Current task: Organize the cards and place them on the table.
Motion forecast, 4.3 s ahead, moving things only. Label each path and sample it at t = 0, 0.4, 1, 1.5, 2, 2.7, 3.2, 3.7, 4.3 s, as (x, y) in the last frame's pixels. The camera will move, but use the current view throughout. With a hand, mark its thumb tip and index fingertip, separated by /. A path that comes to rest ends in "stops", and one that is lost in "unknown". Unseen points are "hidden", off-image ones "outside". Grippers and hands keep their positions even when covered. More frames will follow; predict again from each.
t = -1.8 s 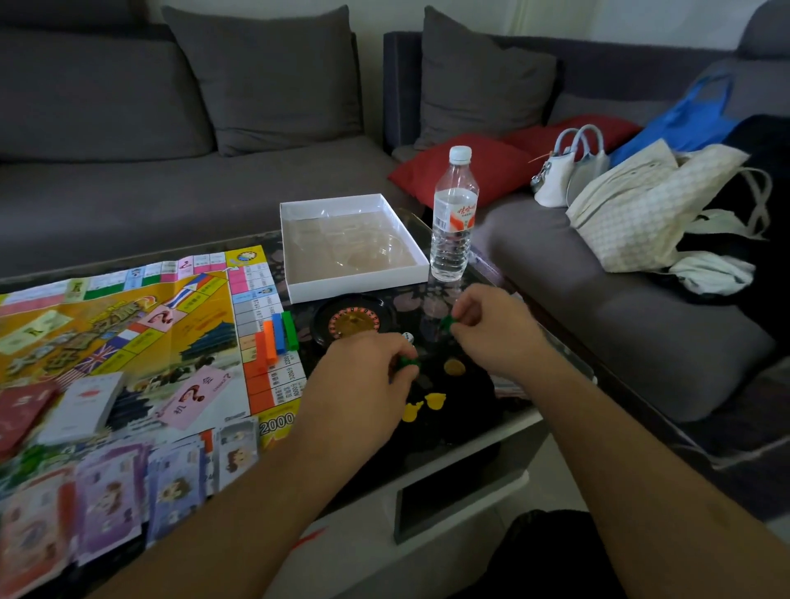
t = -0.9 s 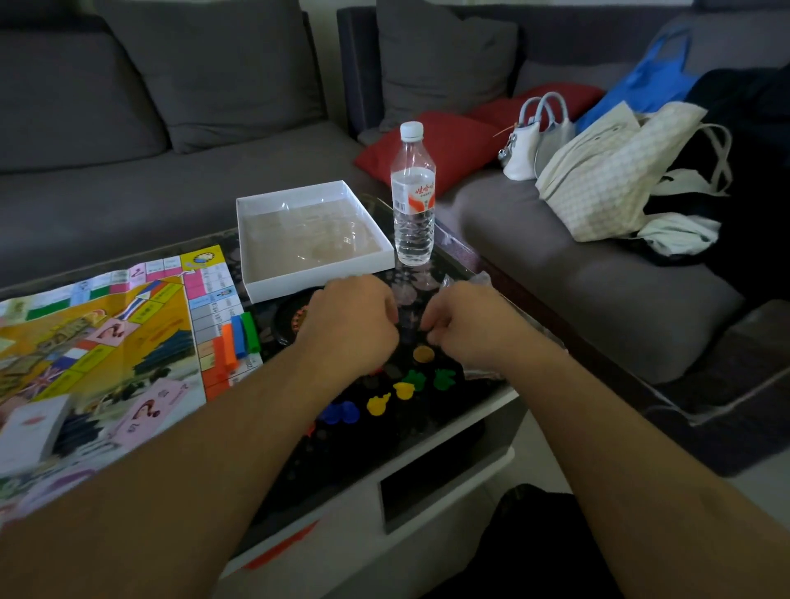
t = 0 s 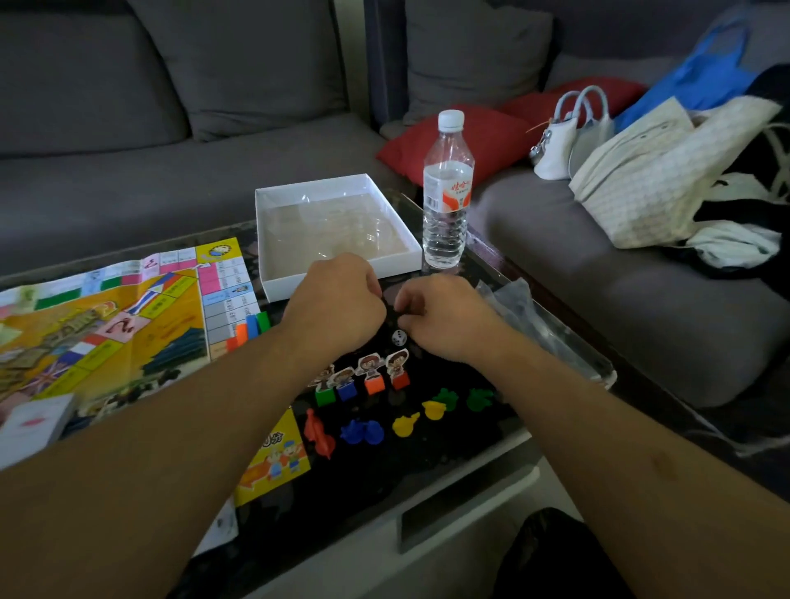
left hand: (367, 299)/(384, 294) (335, 292)/(357, 288) (237, 357)/(262, 361) outside/(28, 483) outside outside outside outside outside
right hand: (406, 322)/(400, 312) (396, 333)/(391, 310) (349, 329)/(317, 338) (93, 435)/(30, 469) (31, 477)/outside (16, 474)/outside (11, 477)/outside (9, 497)/outside (17, 497)/outside

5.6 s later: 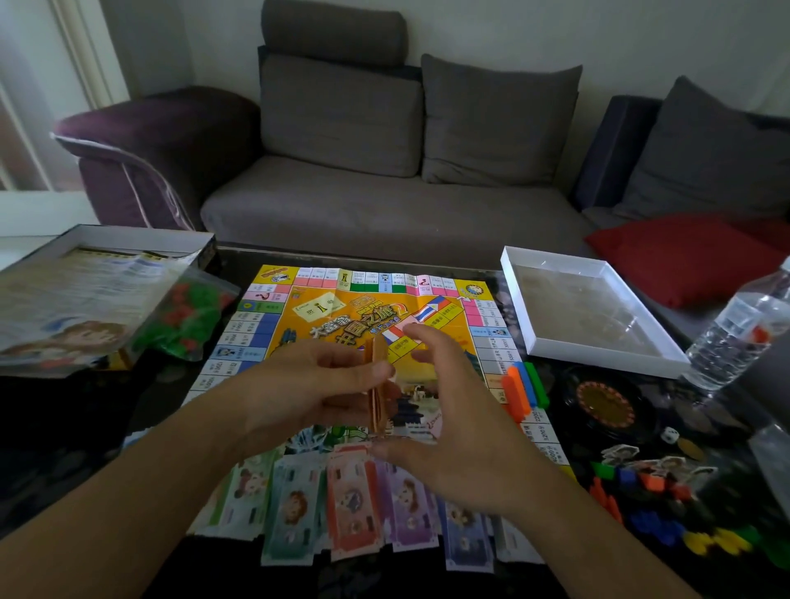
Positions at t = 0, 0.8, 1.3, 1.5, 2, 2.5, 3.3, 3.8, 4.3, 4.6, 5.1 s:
orange card deck: (377, 387) (359, 343) (309, 298) (318, 296) (320, 306) stops
red card deck: (320, 384) (320, 384) (320, 384) (320, 384) (320, 384) (306, 385) (361, 362) (426, 360) (438, 370) (443, 371) (453, 420)
left hand: (389, 371)/(396, 377) (372, 336)/(384, 342) (258, 303)/(259, 307) (232, 304)/(235, 301) (257, 309)/(261, 307) (265, 315)/(270, 315) (385, 348)/(395, 368) (435, 346)/(467, 356) (428, 316)/(472, 351) (426, 315)/(464, 344) (377, 341)/(380, 347)
right hand: (363, 450)/(399, 325) (347, 375)/(370, 376) (318, 313)/(318, 298) (337, 306)/(315, 279) (336, 314)/(334, 306) (294, 425)/(326, 343) (361, 373)/(377, 307) (405, 388)/(429, 366) (418, 404)/(436, 359) (415, 391)/(434, 355) (481, 432)/(455, 413)

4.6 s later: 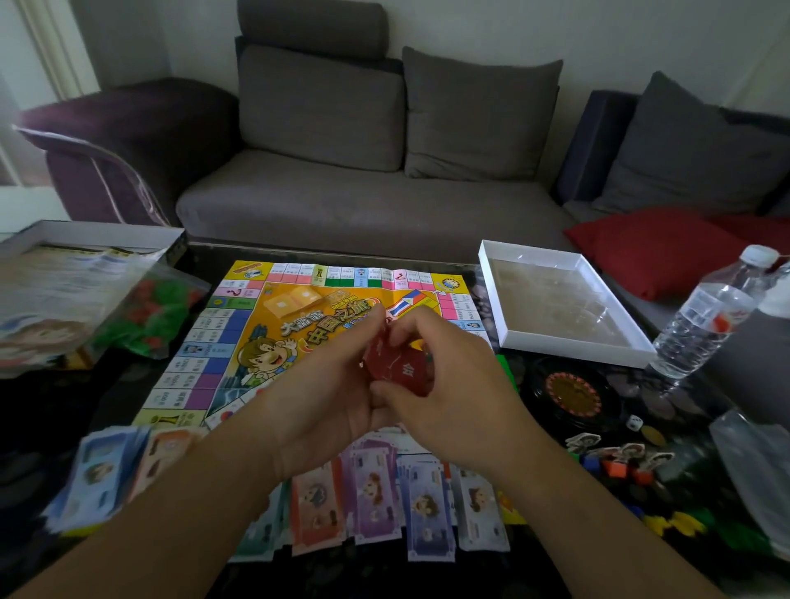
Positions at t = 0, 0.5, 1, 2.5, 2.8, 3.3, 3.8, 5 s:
red card deck: (397, 364) (418, 413) hidden (400, 419) stops
white card deck: (337, 393) (337, 393) (340, 390) (331, 354) (339, 349) (348, 349) (340, 352) (358, 301)
left hand: (383, 308)/(424, 337) (339, 335)/(343, 341) (314, 333)/(320, 339) (327, 364)/(309, 332) (342, 359)/(338, 336) (337, 344)/(338, 334) (328, 349)/(333, 329) (197, 303)/(205, 313)
right hand: (373, 385)/(391, 348) (448, 425)/(421, 406) (347, 410)/(358, 344) (309, 398)/(339, 308) (328, 375)/(344, 357) (350, 375)/(344, 353) (345, 372)/(338, 351) (222, 425)/(206, 402)

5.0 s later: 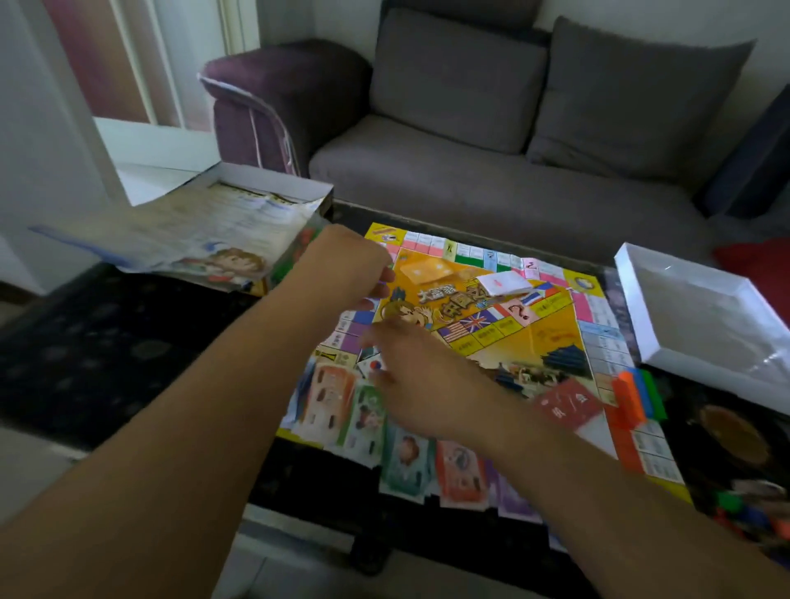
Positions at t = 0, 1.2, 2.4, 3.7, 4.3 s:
blue play money stack: (299, 395) (251, 368) (252, 320) (270, 316) (305, 332)
left hand: (386, 256)/(395, 267) (287, 308)/(260, 326) (250, 306)/(247, 319) (267, 299)/(259, 310) (313, 314)/(308, 330)
right hand: (388, 372)/(373, 347) (279, 352)/(278, 322) (256, 381)/(307, 337) (311, 320)/(299, 322) (345, 324)/(313, 310)

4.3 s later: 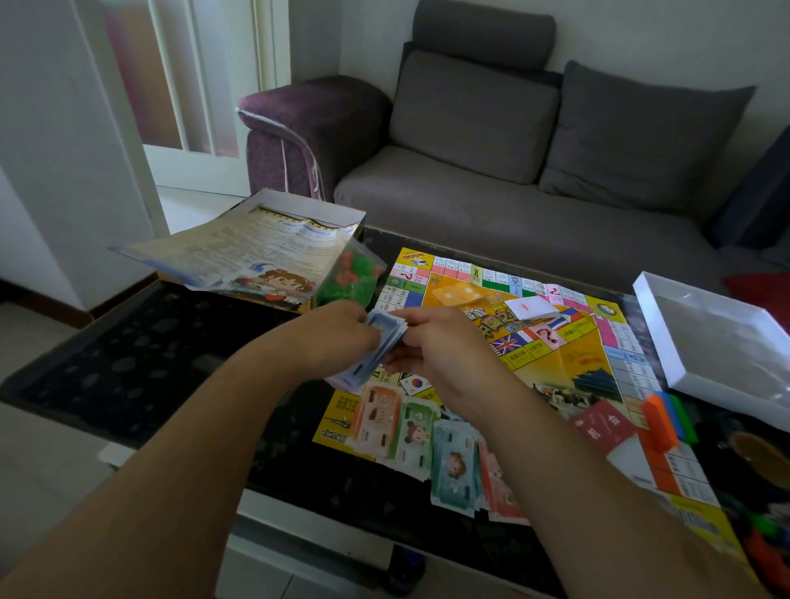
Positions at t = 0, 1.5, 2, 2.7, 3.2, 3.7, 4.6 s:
blue play money stack: (370, 350) (353, 331) (352, 329) (316, 317) (325, 401) (335, 380) (410, 355)
orange play money stack: (375, 419) (363, 418) (357, 414) (350, 417) (361, 420) (376, 379) (436, 339)
left hand: (372, 333)/(367, 348) (363, 318)/(370, 322) (363, 316)/(367, 319) (335, 301)/(331, 296) (337, 391)/(339, 398) (339, 378)/(348, 374) (412, 344)/(423, 337)
right hand: (401, 343)/(374, 329) (358, 460)/(379, 377) (358, 455)/(360, 384) (353, 445)/(343, 393) (352, 447)/(349, 370) (365, 407)/(369, 326) (426, 352)/(407, 344)

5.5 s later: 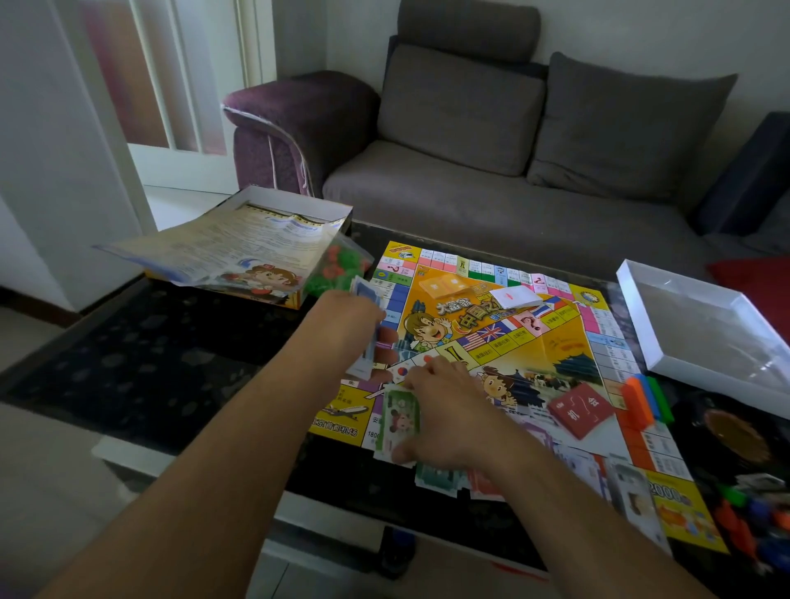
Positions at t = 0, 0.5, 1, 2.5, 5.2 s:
blue play money stack: (363, 327) (361, 368) (358, 408) (347, 377) (501, 393)
light green play money stack: (397, 422) (391, 424) (395, 429) (390, 398) hidden
right hand: (388, 458)/(403, 380) (388, 463)/(387, 375) (385, 458)/(386, 373) (391, 443)/(405, 378) (463, 425)/(492, 324)

